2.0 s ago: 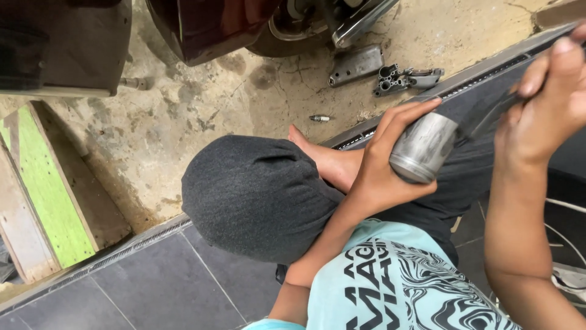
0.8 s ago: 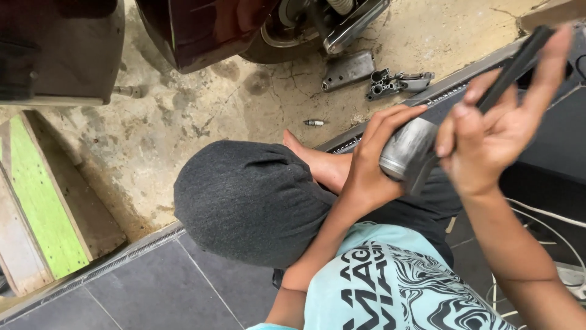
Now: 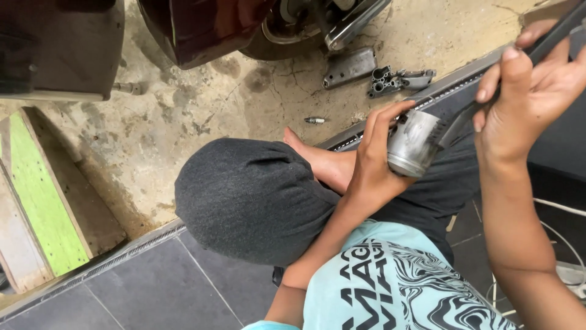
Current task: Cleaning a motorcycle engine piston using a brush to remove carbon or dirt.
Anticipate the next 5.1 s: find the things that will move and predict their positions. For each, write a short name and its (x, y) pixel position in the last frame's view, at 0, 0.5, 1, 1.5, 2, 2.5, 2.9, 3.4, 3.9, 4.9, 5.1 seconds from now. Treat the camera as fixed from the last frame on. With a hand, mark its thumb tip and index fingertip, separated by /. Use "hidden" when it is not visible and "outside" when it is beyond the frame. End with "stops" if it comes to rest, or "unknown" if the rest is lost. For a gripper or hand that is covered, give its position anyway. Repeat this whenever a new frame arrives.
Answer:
silver metal piston: (414, 144) (403, 144) (415, 149) (416, 146) (411, 149) (414, 148) (411, 146) (414, 141) (401, 141) (395, 137) (408, 147)
black long-handled brush: (508, 84) (463, 105) (505, 89) (486, 81) (457, 101) (490, 65) (483, 68) (486, 79) (453, 102) (450, 111) (502, 77)
left hand: (423, 162)/(410, 101) (411, 153)/(409, 104) (417, 156)/(423, 111) (400, 151)/(423, 111) (403, 147)/(424, 111) (410, 142)/(424, 108) (400, 148)/(421, 108) (392, 148)/(416, 103) (400, 152)/(407, 102) (426, 152)/(396, 95) (417, 158)/(408, 103)
right hand: (516, 51)/(570, 22) (445, 99)/(547, 36) (520, 44)/(556, 27) (490, 64)/(562, 34) (440, 96)/(537, 32) (464, 50)/outside (465, 57)/outside (451, 87)/(551, 15) (440, 95)/(539, 23) (429, 114)/(541, 28) (482, 72)/outside

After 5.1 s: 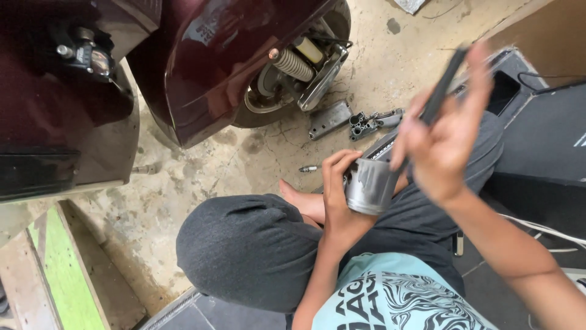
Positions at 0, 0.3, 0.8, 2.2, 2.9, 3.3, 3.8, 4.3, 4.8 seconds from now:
silver metal piston: (370, 186) (368, 185) (365, 180) (358, 181) (360, 183) (354, 181) (362, 183) (358, 178) (360, 176)
black long-handled brush: (424, 123) (428, 110) (406, 144) (424, 115) (420, 124) (427, 112) (416, 137) (434, 103) (407, 146)
left hand: (382, 194)/(359, 152) (380, 194)/(355, 150) (378, 189)/(353, 148) (379, 198)/(345, 149) (382, 202)/(349, 153) (379, 200)/(344, 152) (383, 216)/(359, 155) (381, 202)/(352, 154) (388, 206)/(355, 149)
right hand: (411, 120)/(486, 51) (416, 105)/(496, 41) (389, 148)/(452, 75) (412, 110)/(487, 51) (406, 120)/(495, 62) (420, 99)/(503, 48) (407, 131)/(476, 74) (429, 89)/(503, 48) (394, 143)/(460, 86)

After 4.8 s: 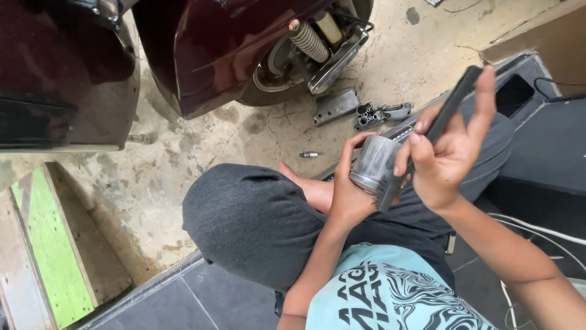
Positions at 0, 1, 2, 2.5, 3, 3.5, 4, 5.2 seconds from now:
black long-handled brush: (428, 138) (421, 138) (410, 146) (456, 93) (420, 126) (436, 98) (475, 81) (480, 77)
left hand: (400, 198)/(373, 135) (402, 178)/(365, 133) (394, 177)/(365, 135) (386, 176)/(366, 133) (388, 172)/(364, 132) (385, 178)/(367, 134) stops
right hand: (415, 133)/(495, 78) (408, 131)/(478, 78) (398, 140)/(463, 89) (453, 76)/(533, 42) (407, 120)/(471, 68) (430, 87)/(501, 45) (483, 63)/(519, 52) (496, 77)/(492, 76)

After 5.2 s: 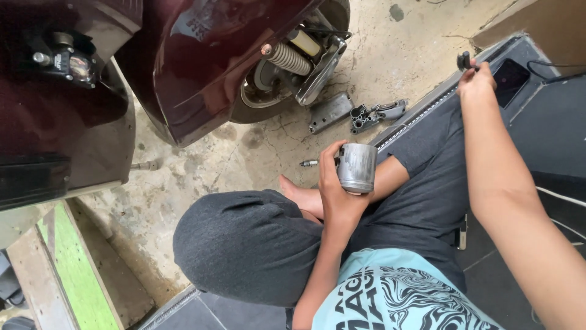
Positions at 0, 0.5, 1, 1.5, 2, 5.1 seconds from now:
black long-handled brush: (465, 64) (461, 74) (429, 103) (390, 129) (403, 80) (299, 123)
left hand: (368, 183)/(344, 142) (370, 183)/(345, 141) (368, 186)/(343, 136) (376, 178)/(342, 140) (373, 186)/(348, 146) (366, 181)/(324, 141)
right hand: (482, 63)/(478, 62) (467, 67)/(466, 68) (443, 80)/(440, 71) (379, 112)/(412, 86) (408, 52)/(418, 46) (479, 76)/(498, 72)

